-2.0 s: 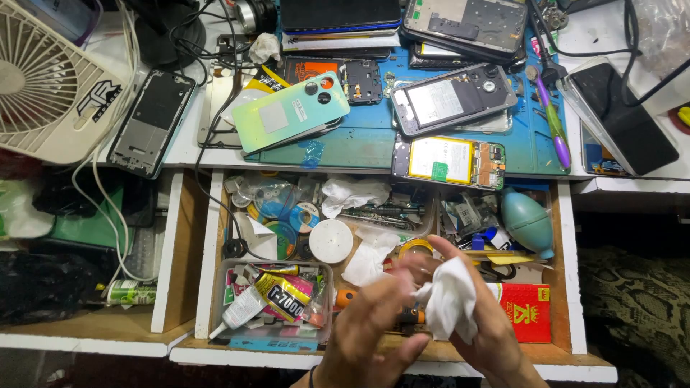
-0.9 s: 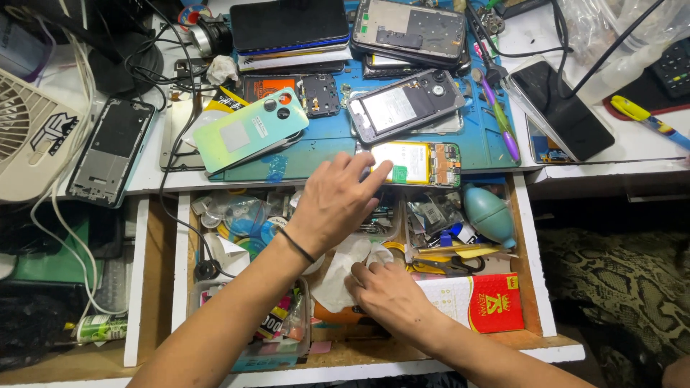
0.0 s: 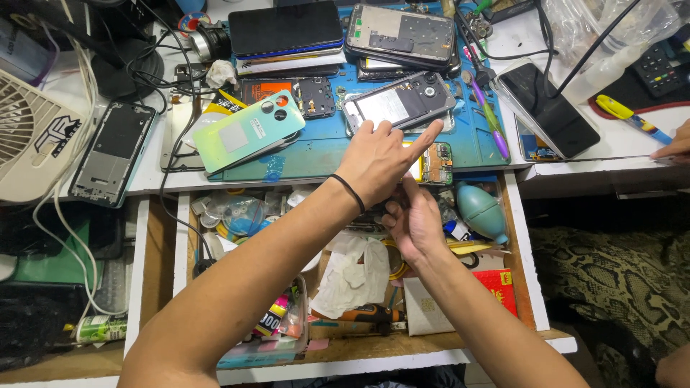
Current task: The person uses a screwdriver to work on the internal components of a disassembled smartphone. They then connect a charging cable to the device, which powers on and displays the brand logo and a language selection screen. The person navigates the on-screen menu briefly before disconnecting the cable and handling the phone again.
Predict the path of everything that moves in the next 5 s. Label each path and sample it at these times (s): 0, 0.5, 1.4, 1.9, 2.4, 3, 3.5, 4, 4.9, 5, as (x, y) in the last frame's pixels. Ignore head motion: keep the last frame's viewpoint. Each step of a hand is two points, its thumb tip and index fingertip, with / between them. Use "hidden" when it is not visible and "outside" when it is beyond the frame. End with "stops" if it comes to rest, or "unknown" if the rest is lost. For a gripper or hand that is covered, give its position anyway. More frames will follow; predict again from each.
disassembled smartphone with yellow-edged battery: (420, 164) (426, 195) (456, 217) (391, 206) (382, 226) (385, 233) (383, 233) (389, 230) (383, 223) (382, 221)
dark grey precision screwdriver: hidden hidden hidden (250, 161) (317, 167) (324, 194) (321, 184) (313, 160) (314, 176) (313, 174)
left hand: (396, 167)/(441, 119) (408, 198)/(412, 124) (360, 210)/(359, 213) (254, 170)/(249, 148) (331, 187)/(280, 167) (300, 205)/(341, 189) (315, 194)/(332, 190) (322, 183)/(289, 171) (328, 192)/(287, 183) (327, 191)/(285, 178)
right hand: (404, 173)/(404, 188) (439, 203)/(430, 212) (464, 203)/(443, 191) (395, 191)/(378, 179) (384, 203)/(371, 195) (385, 210)/(375, 203) (383, 213)/(372, 201) (388, 212)/(373, 208) (382, 202)/(375, 192) (382, 202)/(373, 190)

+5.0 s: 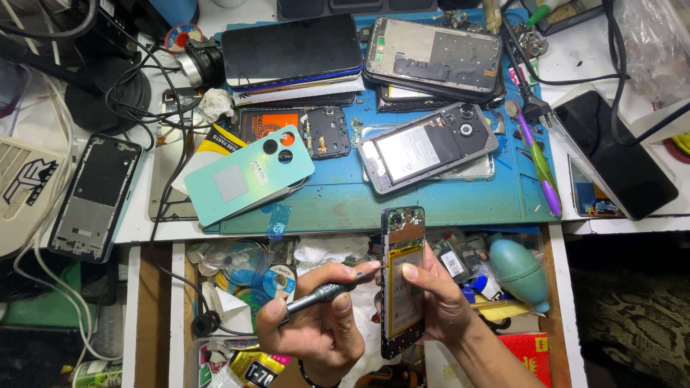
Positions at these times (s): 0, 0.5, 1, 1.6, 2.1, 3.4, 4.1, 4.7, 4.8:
disassembled smartphone with yellow-edged battery: (402, 282) (397, 269) (391, 273) (391, 273) (404, 291) (402, 295) (406, 294) (400, 297) (399, 294)
dark grey precision screwdriver: (323, 293) (306, 257) (348, 266) (349, 266) (371, 286) (328, 345) (336, 340) (332, 332) (328, 327)
left hand: (341, 299)/(287, 301) (334, 269)/(327, 234) (380, 274)/(381, 257) (381, 273)/(382, 257) (396, 297)/(379, 302) (346, 349)/(293, 355) (352, 346)/(304, 352) (350, 334)/(310, 341) (348, 328)/(309, 332)
right hand: (405, 270)/(393, 246) (399, 262)/(391, 230) (419, 245)/(393, 240) (417, 247)/(390, 236) (419, 254)/(399, 236) (426, 274)/(410, 260) (430, 278)/(415, 264) (425, 273)/(408, 257) (423, 272)/(406, 255)

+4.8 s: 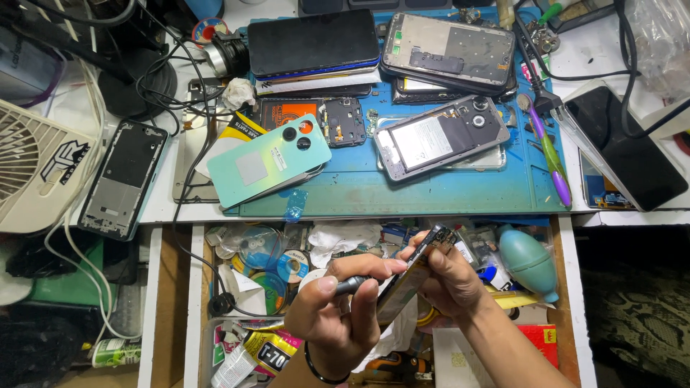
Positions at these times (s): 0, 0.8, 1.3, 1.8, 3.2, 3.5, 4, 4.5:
dark grey precision screwdriver: (350, 285) (344, 281) (344, 288) (344, 289) (348, 292) (349, 296) (352, 300) (349, 317)
left hand: (368, 288)/(334, 285) (363, 283)/(330, 277) (365, 290)/(331, 284) (364, 290)/(330, 286) (368, 295)/(331, 292) (366, 298)/(331, 299) (367, 302)/(335, 301) (361, 326)/(317, 330)

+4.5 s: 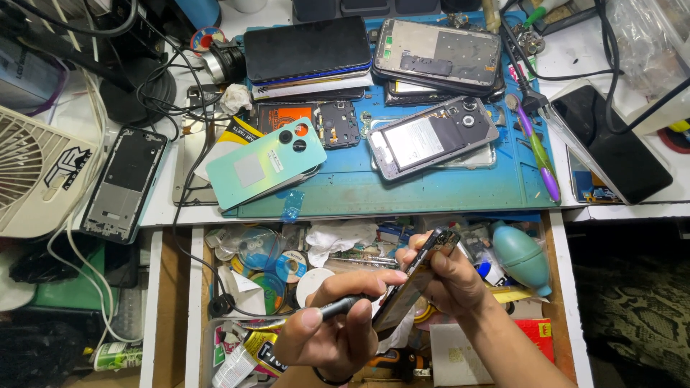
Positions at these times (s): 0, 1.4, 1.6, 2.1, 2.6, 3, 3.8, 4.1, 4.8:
dark grey precision screwdriver: (343, 305) (343, 283) (343, 283) (343, 284) (342, 284) (341, 288) (343, 290) (353, 283) (365, 277)
left hand: (355, 315)/(312, 317) (361, 284)/(330, 285) (361, 284)/(331, 285) (361, 285)/(330, 285) (361, 287)/(330, 284) (361, 287)/(329, 285) (363, 292)/(325, 287) (366, 292)/(330, 284) (378, 293)/(344, 271)

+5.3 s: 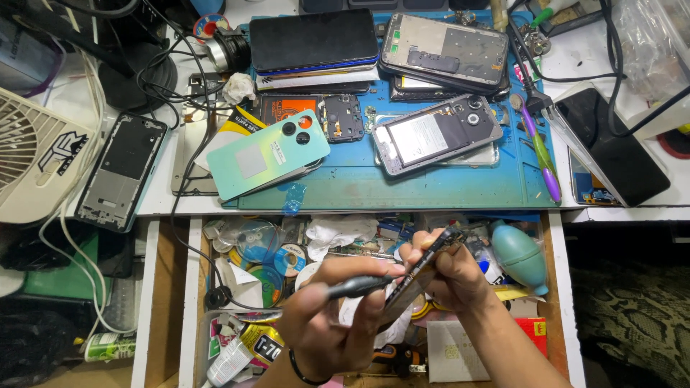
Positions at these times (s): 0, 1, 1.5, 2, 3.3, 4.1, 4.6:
disassembled smartphone with yellow-edged battery: (416, 277) (528, 256) (521, 201) (529, 198) (506, 207) (534, 202) (529, 204)
dark grey precision screwdriver: (358, 287) (290, 243) (293, 209) (380, 248) (365, 258) stops
black charging cable: (189, 247) (189, 247) (189, 247) (189, 247) (193, 252) (213, 281) (199, 264)
left hand: (371, 301)/(320, 285) (322, 244)/(237, 233) (329, 221)/(256, 187) (371, 257)/(386, 240) (214, 320)/(239, 295) (215, 296)/(214, 286) (196, 307)/(229, 275)
right hand: (443, 260)/(428, 245) (578, 234)/(584, 210) (573, 194)/(558, 164) (582, 192)/(569, 160) (551, 196)/(543, 168) (581, 197)/(569, 178) (576, 195)/(559, 176)

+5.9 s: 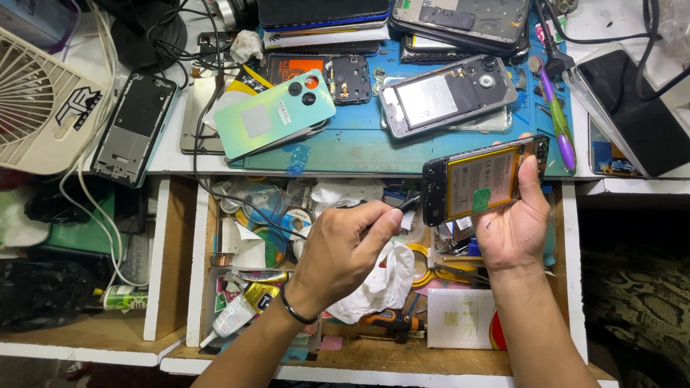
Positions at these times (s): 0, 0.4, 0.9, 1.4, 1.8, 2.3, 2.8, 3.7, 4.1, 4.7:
disassembled smartphone with yellow-edged battery: (485, 180) (481, 182) (468, 187) (499, 183) (501, 182) (504, 180) (494, 182) (583, 314) (571, 307) (566, 308)
black charging cable: (259, 213) (262, 209) (256, 209) (255, 209) (259, 211) (251, 224) (252, 220) (258, 206) (262, 202) (264, 200)
left hand: (397, 212)/(401, 235) (398, 211)/(395, 241) (386, 224)/(373, 253) (404, 219)/(410, 198) (421, 213)/(426, 193) (408, 212)/(414, 195) (402, 217)/(404, 214) (360, 224)/(370, 206) (370, 222)/(376, 211) (368, 219)/(375, 208)
right hand: (530, 160)/(520, 142) (525, 163)/(514, 144) (516, 163)/(505, 142) (543, 164)/(527, 142) (544, 163)/(523, 141) (554, 164)/(552, 136) (548, 167)/(546, 138) (689, 327)/(655, 305) (649, 327)/(634, 308) (632, 322)/(634, 311)

